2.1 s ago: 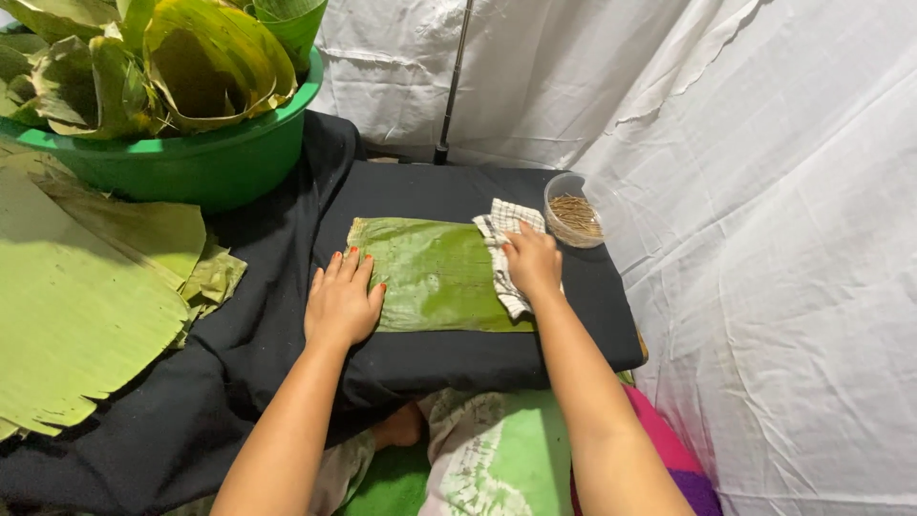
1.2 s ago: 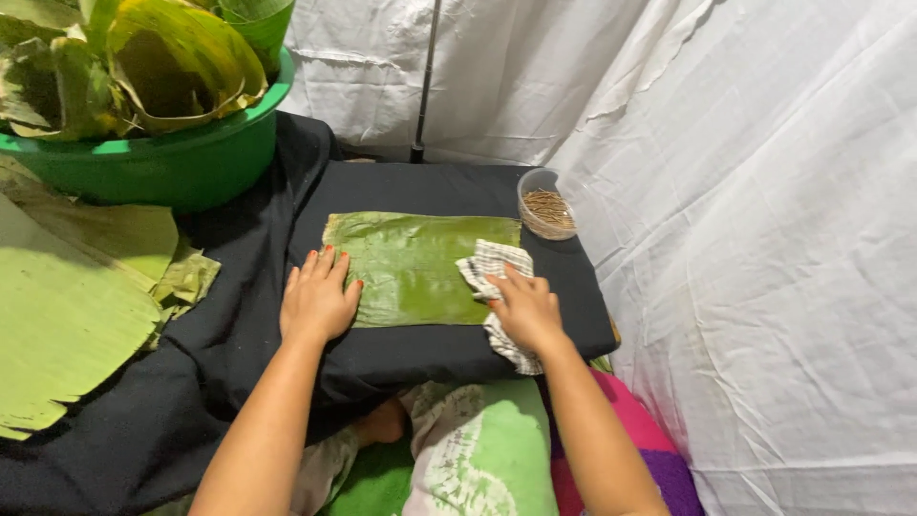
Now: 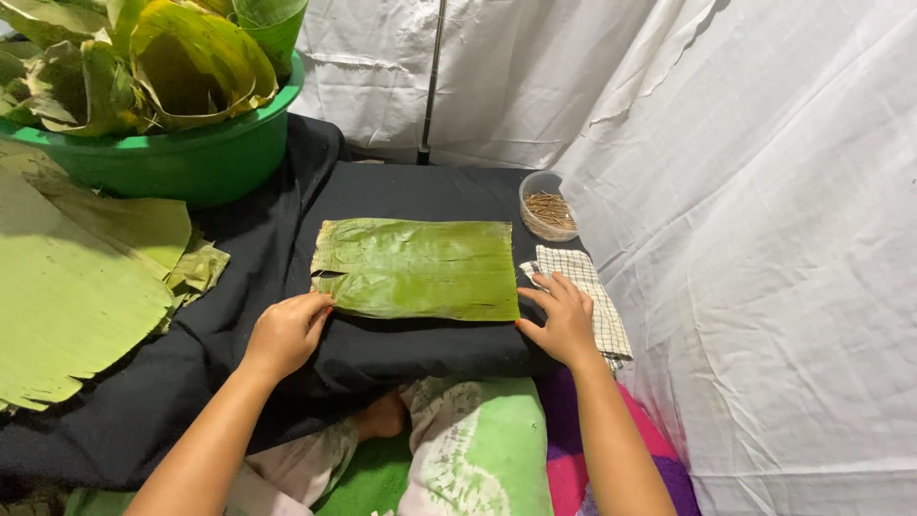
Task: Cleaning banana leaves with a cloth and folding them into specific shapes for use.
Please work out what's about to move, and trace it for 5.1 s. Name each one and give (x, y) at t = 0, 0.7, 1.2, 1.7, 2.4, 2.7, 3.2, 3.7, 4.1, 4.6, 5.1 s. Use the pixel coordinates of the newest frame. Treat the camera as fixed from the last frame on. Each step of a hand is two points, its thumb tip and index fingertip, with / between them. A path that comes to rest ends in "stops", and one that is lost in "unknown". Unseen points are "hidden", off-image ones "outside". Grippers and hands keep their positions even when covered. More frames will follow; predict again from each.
banana leaf piece: (417, 268) (414, 268) (417, 239) (414, 267) (413, 267) (422, 273) (414, 262) (415, 258) (418, 259) (420, 257) (439, 270)
left hand: (325, 312)/(334, 303) (310, 319)/(322, 300) (276, 211)/(282, 188) (305, 207)/(308, 202) (331, 233)/(309, 199) (346, 286)/(326, 263) (343, 281)/(321, 271) (365, 270)/(352, 261) (379, 280)/(336, 241) (352, 262)/(350, 218) (392, 243)/(420, 217)
right hand: (519, 323)/(518, 292) (529, 291)/(518, 284) (549, 211)/(545, 207) (511, 224)/(512, 222) (503, 237)/(500, 236) (504, 239)/(502, 236) (503, 238)/(502, 234) (505, 239)/(502, 233) (505, 242)/(497, 236) (502, 241)/(495, 234) (502, 231)/(484, 229)

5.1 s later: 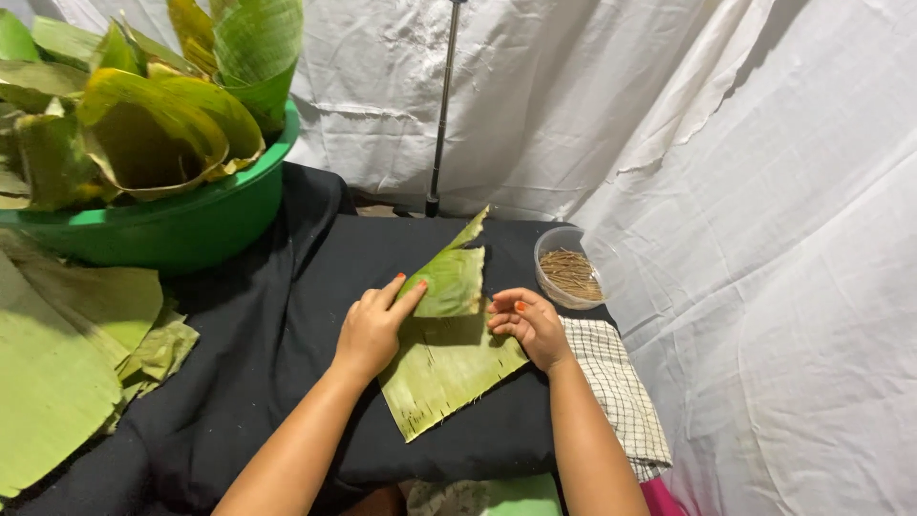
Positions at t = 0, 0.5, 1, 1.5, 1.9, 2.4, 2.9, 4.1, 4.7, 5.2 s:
banana leaf piece: (447, 337) (459, 328) (463, 325) (455, 320) (455, 305) (435, 295) (431, 295) (463, 310) (459, 285) (461, 296)
left hand: (394, 311)/(425, 284) (418, 315)/(444, 296) (409, 347)/(441, 325) (409, 394)/(424, 372) (388, 354)/(407, 350) (364, 313)/(375, 318) (423, 378)/(426, 370) (433, 322)/(449, 305) (428, 346)/(431, 288) (427, 338)/(433, 331)
right hand: (518, 300)/(497, 295) (484, 299)/(486, 279) (479, 297)/(479, 287) (483, 300)/(480, 279) (485, 303)/(470, 294) (476, 307)/(474, 299) (479, 300)/(477, 298) (486, 310)/(502, 317) (511, 268)/(502, 257) (504, 294)/(496, 285)

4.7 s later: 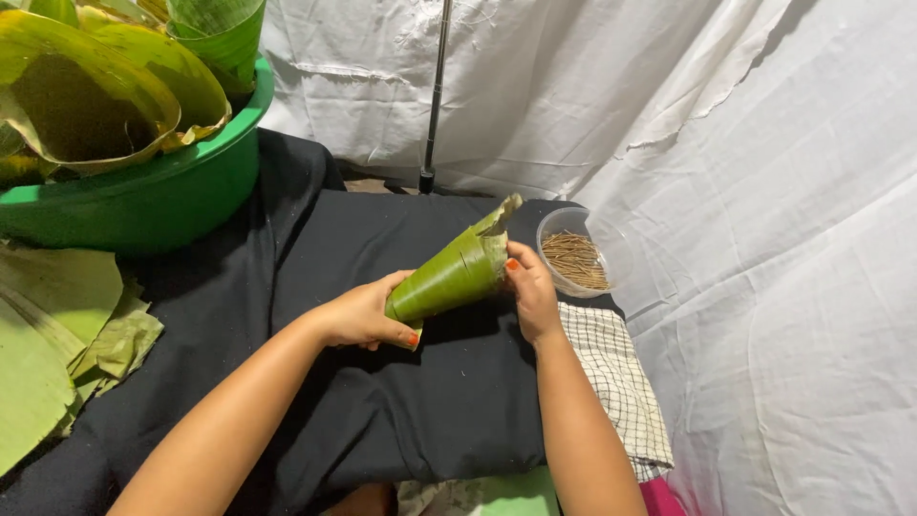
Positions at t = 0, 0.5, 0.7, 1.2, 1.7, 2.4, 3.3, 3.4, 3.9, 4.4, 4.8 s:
banana leaf piece: (450, 277) (452, 289) (452, 291) (457, 290) (460, 284) (464, 276) (432, 219) (426, 223) (410, 282) (414, 295) (425, 294)
left hand: (415, 344)/(420, 279) (413, 336)/(421, 326) (409, 319)/(425, 320) (397, 348)/(425, 302) (410, 311)/(422, 275) (423, 302)/(440, 280) (455, 271)/(409, 223) (436, 258)/(363, 210) (418, 298)/(395, 302) (412, 283)/(420, 280) (421, 281)/(418, 274)
right hand: (508, 260)/(498, 246) (500, 288)/(491, 277) (507, 293)/(499, 283) (511, 291)/(498, 283) (502, 287)/(488, 281) (513, 261)/(502, 248) (470, 290)/(474, 242) (474, 290)/(474, 243) (481, 315)/(455, 273) (461, 318)/(454, 277) (491, 289)/(462, 247)

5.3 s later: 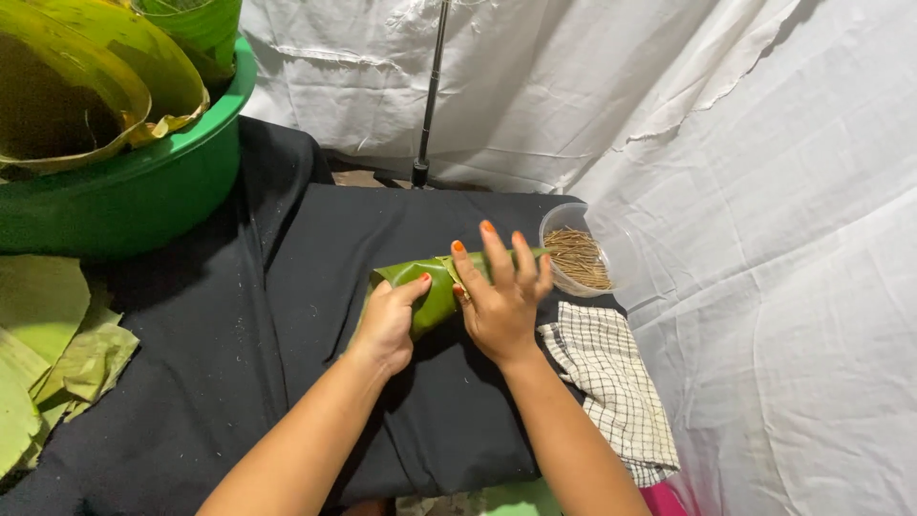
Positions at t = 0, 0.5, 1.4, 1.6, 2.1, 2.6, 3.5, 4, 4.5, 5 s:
banana leaf piece: (433, 290) (432, 278) (427, 276) (426, 268) (485, 265) (489, 263) (468, 253) (470, 253) (468, 251) (477, 251)
left hand: (425, 275)/(426, 272) (431, 281)/(433, 276) (437, 283)/(423, 273) (440, 279)/(419, 270) (499, 265)/(479, 261) (507, 265)/(487, 262) (486, 252)/(470, 249) (489, 255)/(473, 250) stops
right hand: (454, 285)/(453, 245) (455, 271)/(452, 276) (454, 302)/(439, 299) (483, 290)/(470, 290) (626, 243)/(615, 232) (587, 257)/(581, 256) (510, 256)/(503, 252) (513, 256)/(504, 253) (520, 243)/(519, 243) (518, 245)/(523, 244)

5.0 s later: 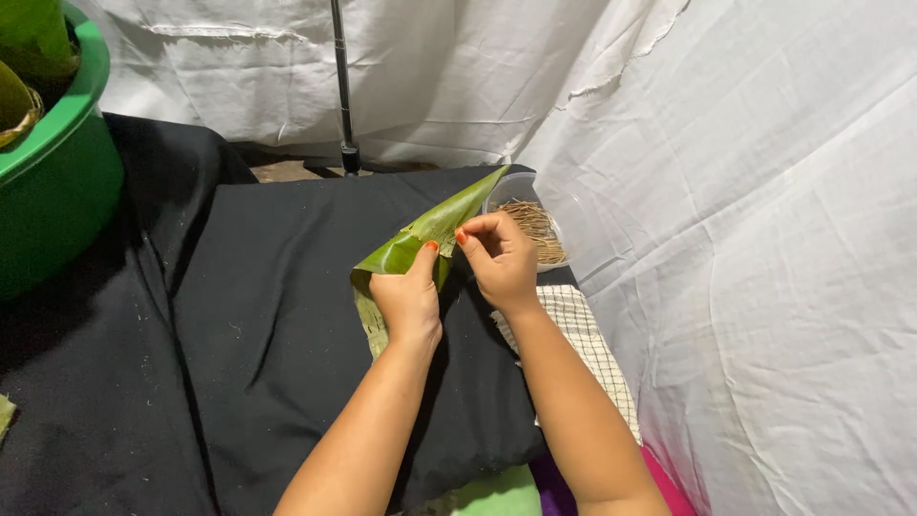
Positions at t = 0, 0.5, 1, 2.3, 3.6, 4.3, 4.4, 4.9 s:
banana leaf piece: (418, 244) (417, 244) (418, 241) (416, 239) (435, 232) (438, 229) (439, 230) (447, 244)
left hand: (436, 245)/(416, 241) (432, 247)/(415, 240) (431, 243)/(412, 240) (443, 244)/(427, 249) (433, 238)/(418, 235) (434, 243)/(423, 237) (435, 243)/(424, 236) (457, 250)/(437, 236)
right hand: (460, 233)/(466, 232) (448, 233)/(451, 238) (488, 219)/(511, 201) (455, 246)/(448, 245) (451, 246)/(450, 242) (445, 244)/(450, 242) (447, 246)/(451, 242) (508, 213)/(547, 185)

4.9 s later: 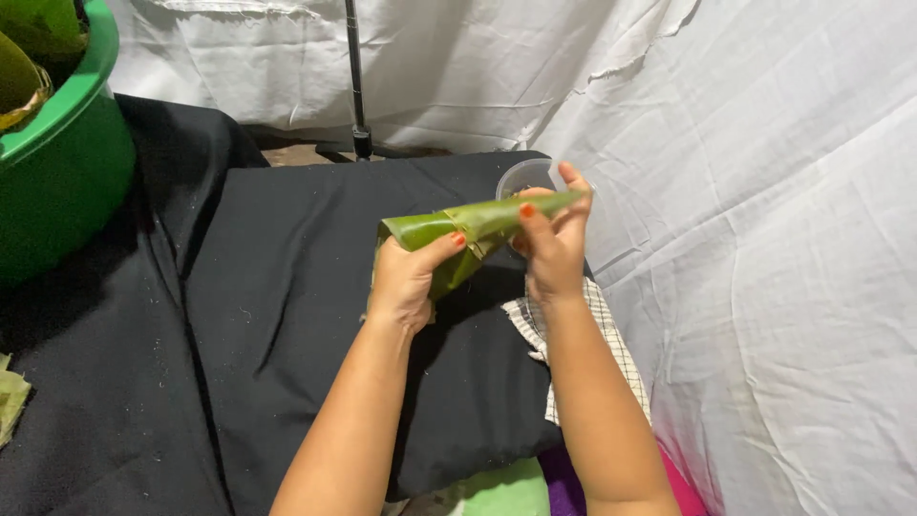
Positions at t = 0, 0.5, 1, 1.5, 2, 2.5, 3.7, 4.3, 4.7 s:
banana leaf piece: (456, 232) (475, 220) (399, 166) (446, 157) (544, 182) (449, 184) outside outside outside
left hand: (466, 238)/(446, 224) (390, 201)/(379, 197) (452, 216)/(457, 209) (491, 248)/(462, 216) (506, 279)/(500, 252) (384, 292)/(398, 265) outside outside outside
right hand: (520, 200)/(560, 172) (557, 192)/(545, 189) (471, 224)/(477, 187) (503, 240)/(498, 172) (532, 218)/(514, 186) (524, 171)/(476, 147) outside unknown

